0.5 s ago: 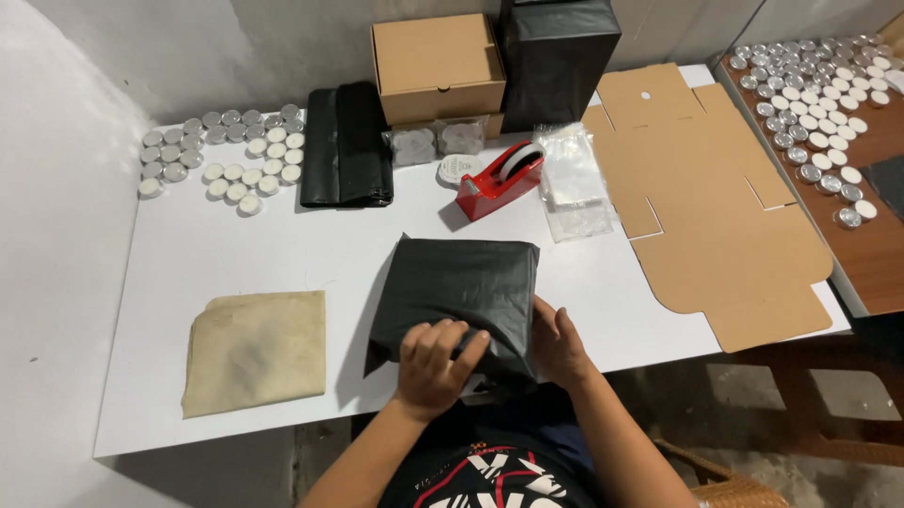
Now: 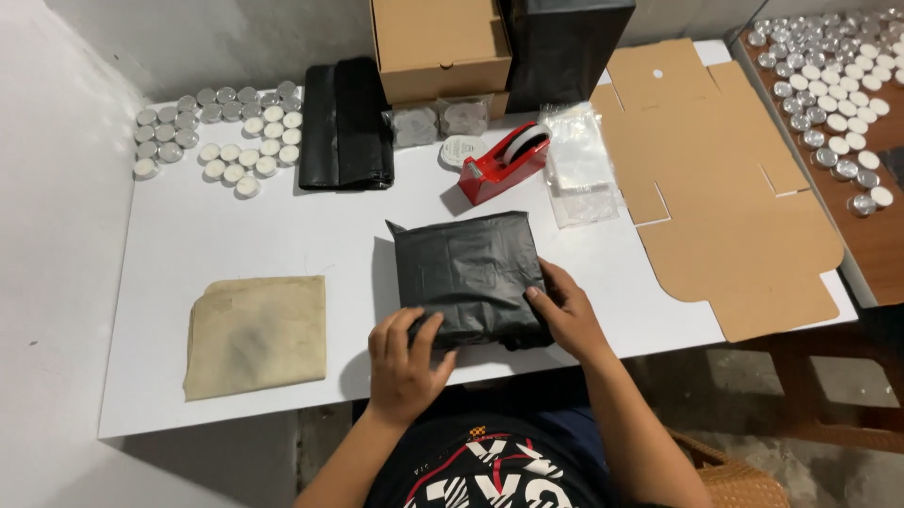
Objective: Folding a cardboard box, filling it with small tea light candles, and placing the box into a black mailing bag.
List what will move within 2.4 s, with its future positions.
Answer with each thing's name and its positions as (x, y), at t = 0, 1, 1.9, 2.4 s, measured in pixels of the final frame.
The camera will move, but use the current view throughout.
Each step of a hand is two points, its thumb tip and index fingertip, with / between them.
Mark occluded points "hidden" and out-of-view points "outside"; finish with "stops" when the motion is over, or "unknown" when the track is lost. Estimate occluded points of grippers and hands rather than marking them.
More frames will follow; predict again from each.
left hand: (452, 342)/(438, 318) (393, 353)/(391, 356) (395, 355)/(385, 376) (416, 355)/(390, 333)
right hand: (531, 290)/(531, 258) (537, 295)/(536, 270) (540, 292)/(538, 273) (544, 298)/(551, 264)

